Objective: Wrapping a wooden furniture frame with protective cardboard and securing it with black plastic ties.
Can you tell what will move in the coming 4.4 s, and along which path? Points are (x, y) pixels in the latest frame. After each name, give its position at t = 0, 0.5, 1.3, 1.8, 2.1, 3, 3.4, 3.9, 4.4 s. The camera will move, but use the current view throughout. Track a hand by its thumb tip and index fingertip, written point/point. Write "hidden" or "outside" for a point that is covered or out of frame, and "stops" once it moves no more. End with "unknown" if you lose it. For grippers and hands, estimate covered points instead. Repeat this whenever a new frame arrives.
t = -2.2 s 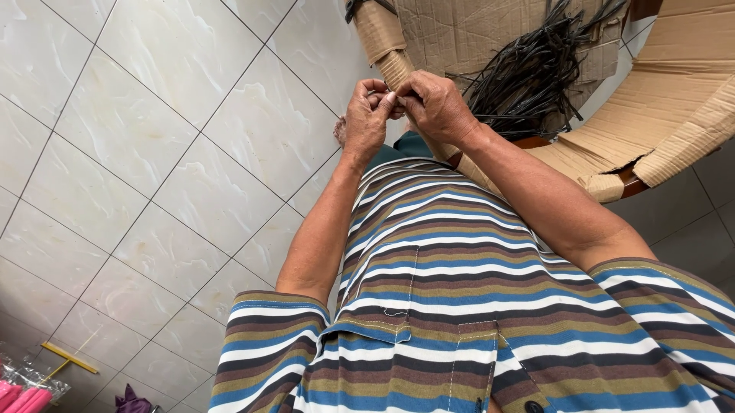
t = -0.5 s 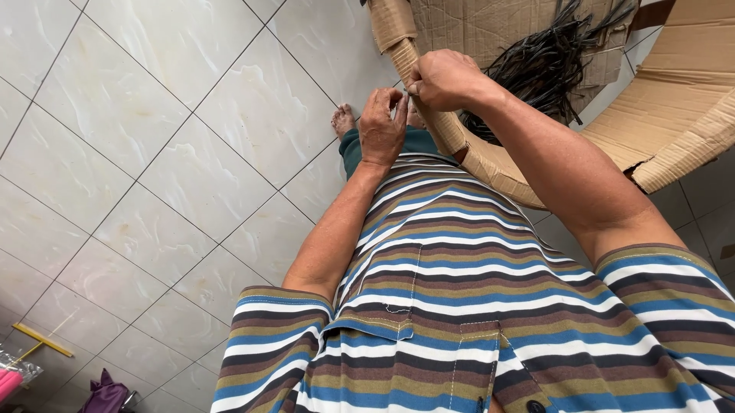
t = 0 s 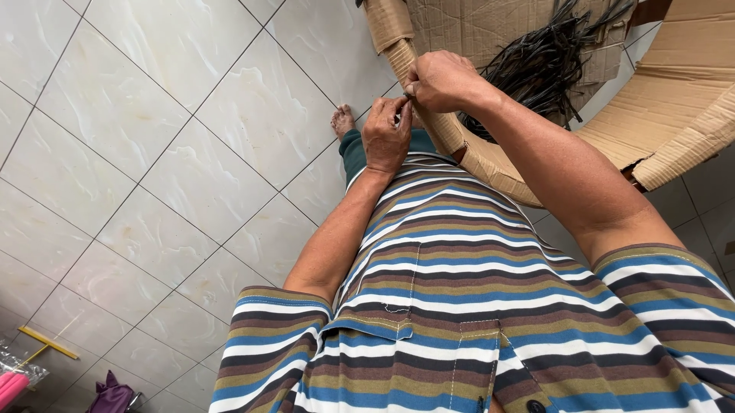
black plastic tie: (407, 98) (407, 95) (408, 94) (410, 96) (410, 97) (419, 69) stops
black plastic tie: hidden hidden hidden hidden hidden hidden (467, 110) (550, 32) (519, 106)
left hand: (408, 103)/(406, 98) (404, 99)/(404, 96) (402, 97)/(404, 101) (400, 104)/(402, 108) (400, 106)/(402, 107) (447, 30)/(434, 28) (447, 23)/(436, 23) (485, 14)/outside (427, 95)/(416, 112)
right hand: (412, 88)/(414, 97) (411, 86)/(416, 97) (410, 85)/(422, 92) (418, 82)/(431, 88) (420, 81)/(431, 86) (493, 100)/(487, 97) (456, 125)/(467, 122) (550, 61)/(544, 75) (610, 123)/(589, 145)

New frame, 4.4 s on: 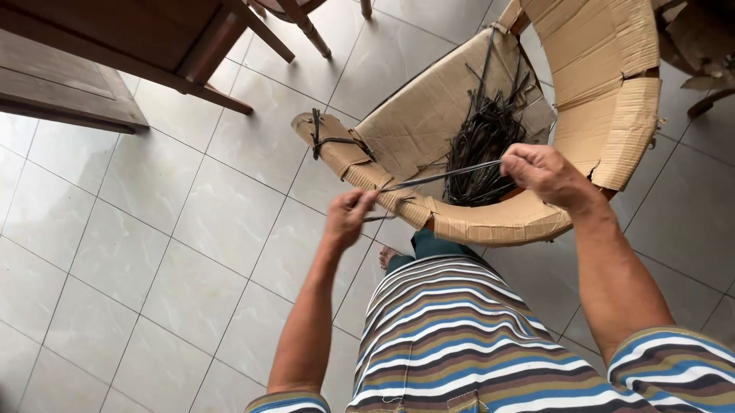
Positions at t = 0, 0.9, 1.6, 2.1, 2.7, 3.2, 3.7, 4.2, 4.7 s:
black plastic tie: (439, 176) (494, 211) (481, 214) (461, 204) (451, 156) (422, 194) (438, 184) (435, 204) (420, 222)
left hand: (376, 194)/(375, 208) (327, 248)/(317, 264) (438, 222)/(435, 208) (421, 208)/(427, 208) (393, 227)/(392, 228) (408, 230)/(409, 240) (401, 244)/(402, 256) (425, 219)/(432, 226) (427, 213)/(427, 212)
right hand: (504, 160)/(504, 179) (726, 153)/(693, 162) (493, 158)/(500, 163) (492, 191)/(490, 194) (462, 133)/(464, 136) (429, 191)/(429, 196) (458, 164)/(462, 173) (461, 201)/(467, 202) (424, 218)/(431, 216)

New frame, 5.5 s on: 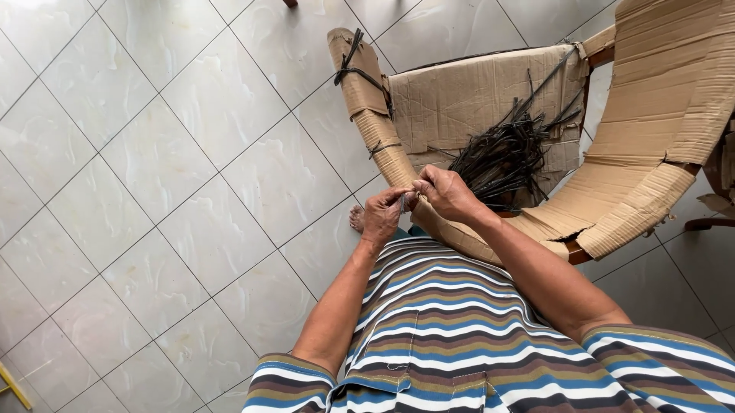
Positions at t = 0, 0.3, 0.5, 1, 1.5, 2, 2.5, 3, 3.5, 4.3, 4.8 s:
black plastic tie: (410, 192) (409, 193) (410, 191) (410, 189) (399, 188) (393, 194) (403, 194) (402, 194) (401, 199) (407, 193) (393, 202)
left hand: (411, 191)/(415, 187) (410, 190)/(411, 186) (408, 187)/(408, 187) (406, 185)/(402, 192) (398, 181)/(400, 197) (390, 173)/(395, 190) (396, 182)/(392, 171) (408, 197)/(400, 201) (403, 205)/(399, 217) (389, 212)/(386, 216) (386, 204)/(389, 209)
right hand: (416, 183)/(421, 187) (418, 184)/(423, 190) (417, 185)/(421, 192) (425, 182)/(431, 183) (398, 193)/(407, 186) (399, 198)/(399, 193) (403, 194)/(412, 205) (404, 195)/(406, 205) (403, 196)/(407, 199) (428, 179)/(436, 181) (396, 201)/(405, 205)

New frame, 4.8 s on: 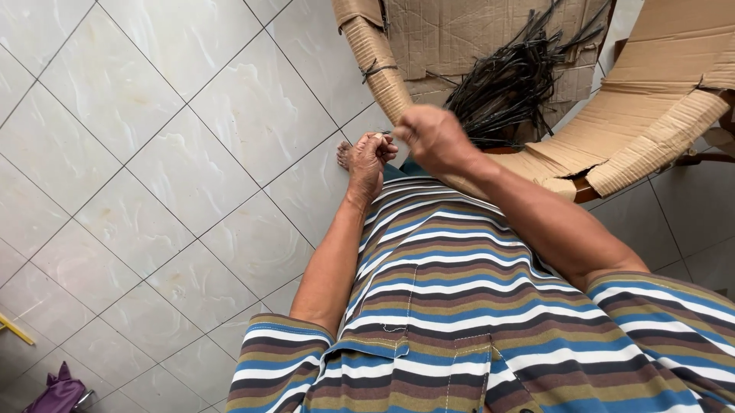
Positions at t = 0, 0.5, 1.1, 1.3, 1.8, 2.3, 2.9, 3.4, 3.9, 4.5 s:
black plastic tie: (390, 134) (411, 123) (408, 123) (410, 123) (405, 117) (399, 113) (395, 105) (388, 112) (394, 121) (398, 126)
left hand: (382, 137)/(385, 143) (376, 123)/(378, 136) (386, 142)/(387, 151) (387, 128)/(395, 128) (407, 120)/(408, 117) (407, 118)/(406, 118) (396, 126)/(379, 100) (394, 129)/(381, 104) (392, 129)/(389, 108) (398, 137)/(394, 126)
right hand: (395, 132)/(405, 137) (444, 100)/(446, 110) (438, 94)/(450, 106) (443, 105)/(443, 114) (402, 102)/(401, 109) (405, 112)/(401, 113) (401, 117)/(403, 114) (398, 119)/(395, 119) (399, 124)/(404, 127) (401, 123)/(401, 129)

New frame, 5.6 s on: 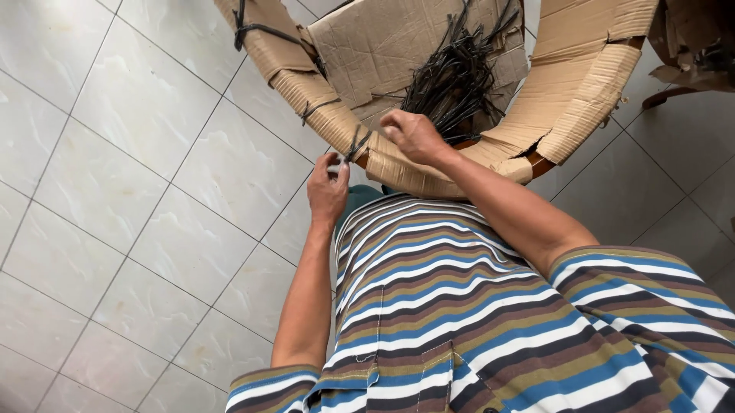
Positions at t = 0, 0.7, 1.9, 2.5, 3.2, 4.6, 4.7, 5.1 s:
black plastic tie: hidden hidden hidden hidden outside (567, 46) (624, 40) (629, 6)
left hand: (346, 167)/(340, 155) (376, 195)/(366, 185) (440, 169)/(412, 191) (434, 179)/(418, 184) (510, 126)/(483, 129) (577, 47)/(568, 32) (548, 45)/(565, 39) (452, 108)/(472, 100)
right hand: (386, 132)/(382, 127) (541, 168)/(546, 153) (661, 214)/(661, 206) (673, 71)/(659, 65) outside (644, 27)/(629, 29) (667, 23)/(655, 23) outside

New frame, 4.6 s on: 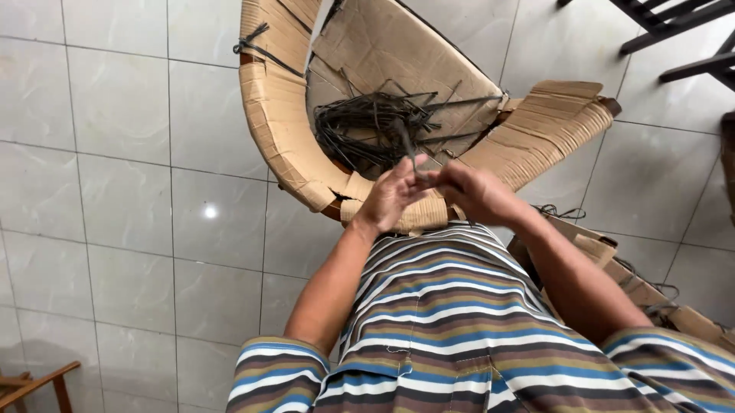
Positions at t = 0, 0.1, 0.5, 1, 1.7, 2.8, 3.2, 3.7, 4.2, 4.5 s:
black plastic tie: (409, 155) (436, 194) (466, 187) (491, 192) (530, 189) (528, 176) (494, 128) (499, 108) (546, 106) (554, 109)
left hand: (407, 158)/(428, 157) (406, 144)/(418, 154) (330, 108)/(347, 122) (297, 104)/(316, 115) (461, 153)/(461, 154) (533, 119)/(517, 128) (501, 124)/(494, 134) (505, 100)/(506, 106) (561, 109)/(558, 114) (557, 119)/(553, 122)
right hand: (444, 193)/(439, 187) (459, 211)/(457, 206) (590, 236)/(589, 229) (678, 253)/(675, 253) (581, 209)/(621, 177) (516, 177)/(508, 176) (517, 149)/(508, 151) (531, 146)/(522, 152) (575, 158)/(561, 163) (635, 120)/(628, 135)

